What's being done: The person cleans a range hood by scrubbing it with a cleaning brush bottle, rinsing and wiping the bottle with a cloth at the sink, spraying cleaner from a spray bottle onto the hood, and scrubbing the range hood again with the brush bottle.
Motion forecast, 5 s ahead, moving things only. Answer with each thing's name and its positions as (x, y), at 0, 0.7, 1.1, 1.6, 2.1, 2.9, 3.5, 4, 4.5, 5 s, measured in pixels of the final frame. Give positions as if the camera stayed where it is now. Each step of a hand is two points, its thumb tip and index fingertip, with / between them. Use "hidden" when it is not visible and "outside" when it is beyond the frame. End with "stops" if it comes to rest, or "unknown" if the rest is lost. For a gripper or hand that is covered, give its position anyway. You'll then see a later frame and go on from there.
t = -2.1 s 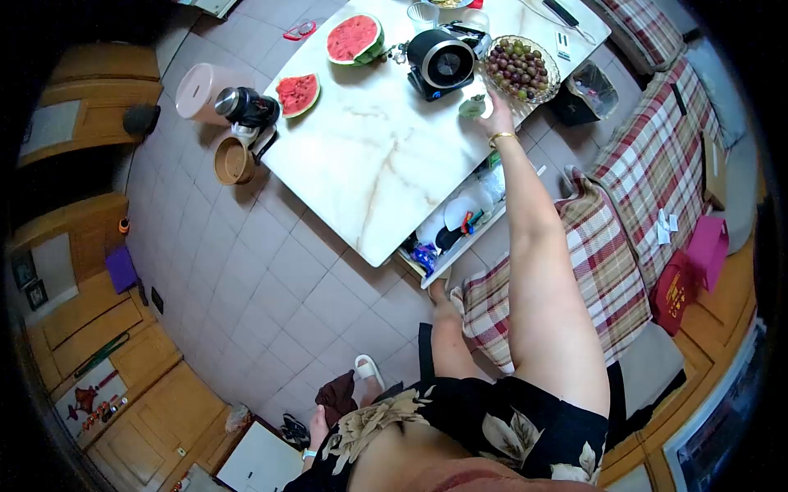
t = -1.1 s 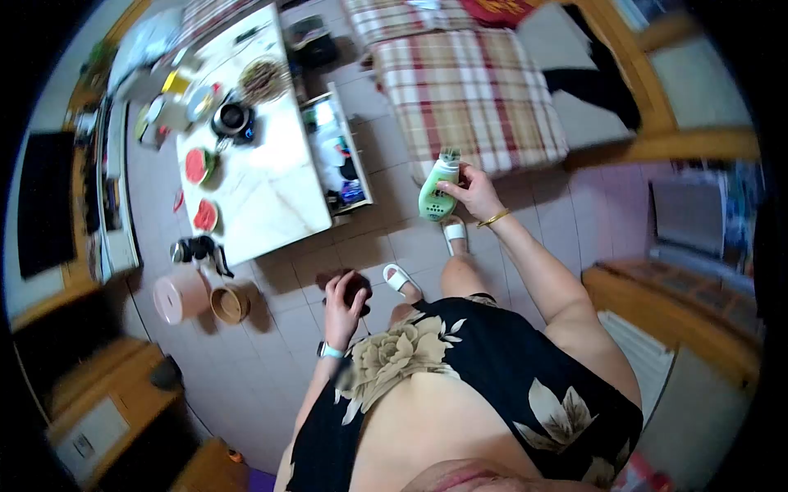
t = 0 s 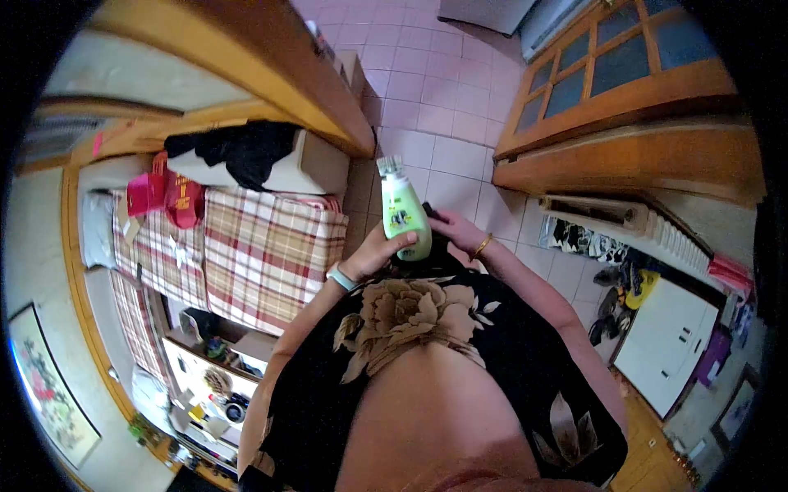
green cleaning brush bottle: (403, 213) outside outside outside outside hidden hidden hidden hidden hidden
dark brown cloth: (436, 230) (482, 23) outside outside outside hidden hidden hidden hidden hidden
left hand: (416, 234)/(418, 222) (422, 5)/(415, 10) outside outside outside unknown
right hand: (426, 222)/(420, 219) outside outside outside outside unknown

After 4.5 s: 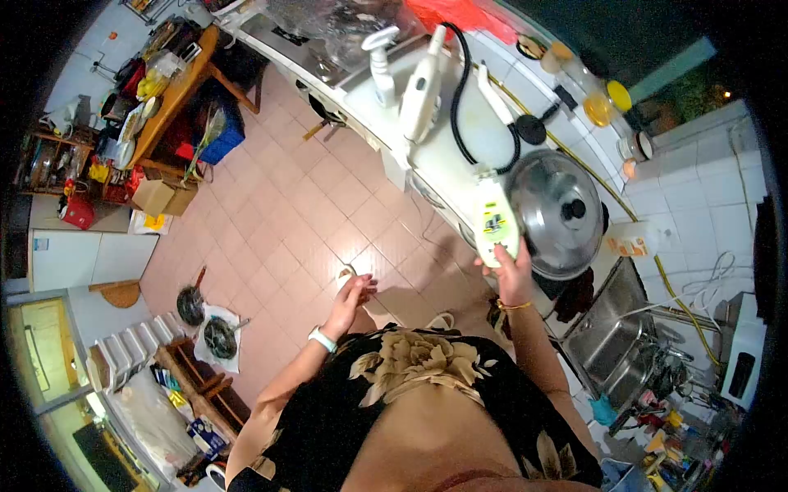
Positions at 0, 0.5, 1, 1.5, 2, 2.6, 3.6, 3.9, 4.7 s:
green cleaning brush bottle: (494, 221) (382, 20) outside outside outside outside outside outside outside
left hand: (361, 281)/(372, 276) (236, 192)/(245, 192) (233, 142)/(241, 145) (217, 96)/(224, 98) (227, 81)/(234, 84) stops
right hand: (497, 245)/(499, 230) (387, 25)/(399, 30) outside outside outside outside outside outside outside

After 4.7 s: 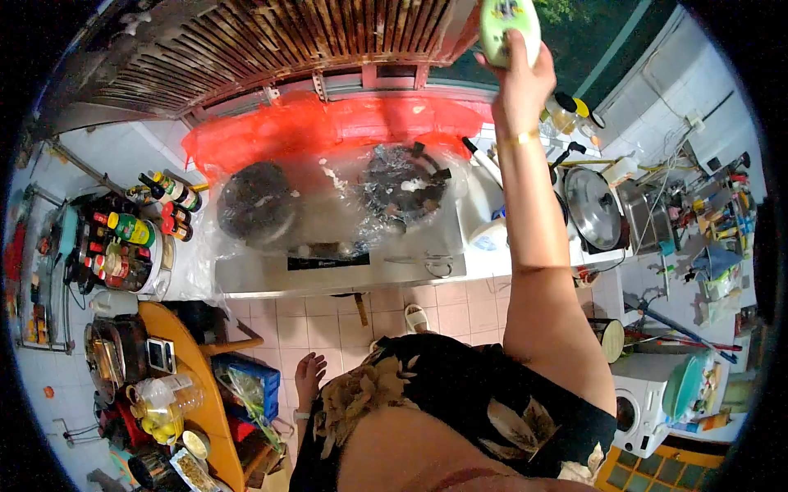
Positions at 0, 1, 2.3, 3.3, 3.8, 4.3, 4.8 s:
green cleaning brush bottle: (508, 22) (529, 17) (315, 26) (333, 24) (354, 27) (367, 69) (382, 62)
left hand: (311, 360)/(314, 353) (301, 370)/(305, 363) (299, 372)/(302, 365) (295, 382)/(299, 376) (297, 383)/(300, 377) (302, 375)/(305, 370) (308, 366)/(311, 360)
right hand: (518, 34)/(517, 30) (527, 29)/(545, 27) (324, 0)/outside (333, 27)/(347, 14) (359, 37)/(366, 27) (372, 77)/(376, 72) (384, 69)/(386, 68)

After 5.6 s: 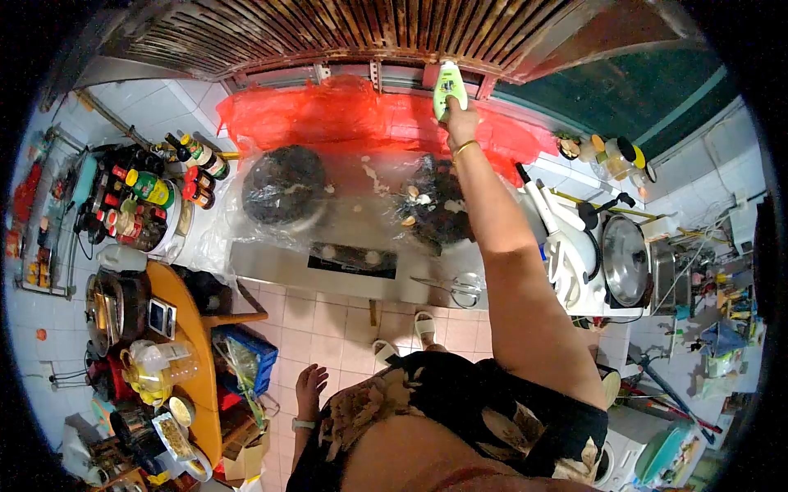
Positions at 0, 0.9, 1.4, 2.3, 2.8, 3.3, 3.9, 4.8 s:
green cleaning brush bottle: (449, 90) (532, 59) (501, 86) (436, 72) (553, 109) (496, 95) (423, 77) outside
left hand: (315, 370)/(318, 365) (323, 354)/(327, 347) (322, 359)/(326, 352) (328, 361)/(330, 356) (330, 367)/(331, 361) (334, 365)/(336, 359) (339, 352)/(343, 346) (258, 318)/(266, 314)
right hand: (449, 97)/(452, 97) (539, 74)/(538, 68) (510, 88)/(503, 88) (445, 87)/(453, 73) (556, 124)/(565, 120) (503, 90)/(500, 101) (429, 72)/(422, 73) outside

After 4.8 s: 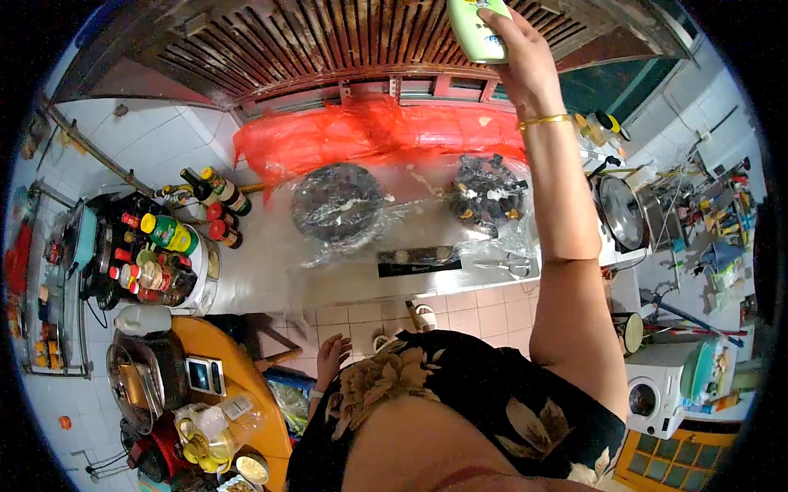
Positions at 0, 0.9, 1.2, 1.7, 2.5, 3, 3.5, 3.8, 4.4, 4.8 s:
green cleaning brush bottle: (478, 18) (451, 56) (494, 25) (468, 52) (422, 90) (446, 18) (389, 84) (390, 105) (359, 24) (352, 99)
left hand: (338, 341)/(342, 336) (329, 342)/(333, 338) (333, 336)/(337, 331) (324, 337)/(332, 332) (324, 339)/(329, 334) (322, 337)/(327, 333) (316, 356)/(320, 352) (317, 360)/(320, 355) (314, 350)/(318, 345) (312, 365)/(315, 361)
right hand: (488, 17)/(481, 11) (459, 58)/(454, 55) (497, 31)/(498, 22) (471, 58)/(472, 49) (423, 90)/(427, 90) (453, 15)/(451, 4) (386, 92)/(398, 82) (389, 106)/(395, 102) (356, 27)/(360, 13) (349, 103)/(358, 94)

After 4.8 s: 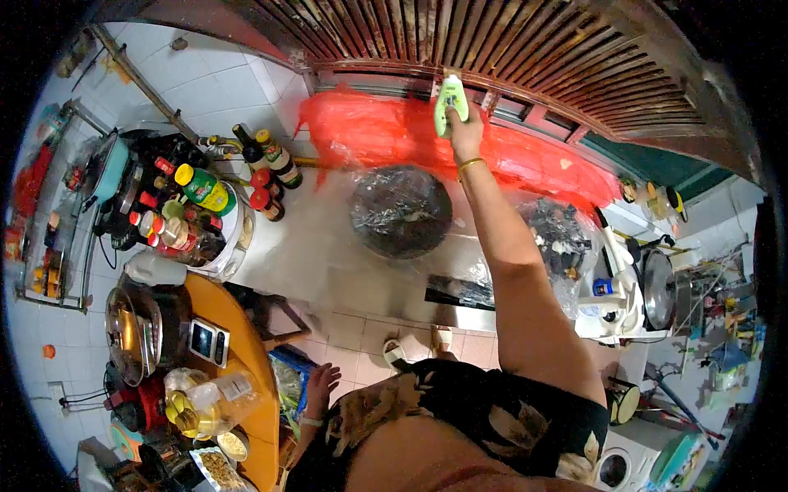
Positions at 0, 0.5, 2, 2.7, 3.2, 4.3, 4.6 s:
green cleaning brush bottle: (451, 103) (461, 67) (469, 94) (423, 79) (556, 118) (401, 50) (410, 94)
left hand: (328, 368)/(331, 364) (327, 364)/(331, 358) (324, 364)/(329, 359) (336, 358)/(339, 353) (354, 360)/(358, 354) (308, 330)/(315, 325) (303, 335)/(310, 330)
right hand: (448, 107)/(458, 100) (468, 66)/(466, 58) (468, 96)/(480, 90) (431, 96)/(442, 84) (558, 130)/(569, 125) (397, 59)/(410, 56) (406, 101)/(413, 99)

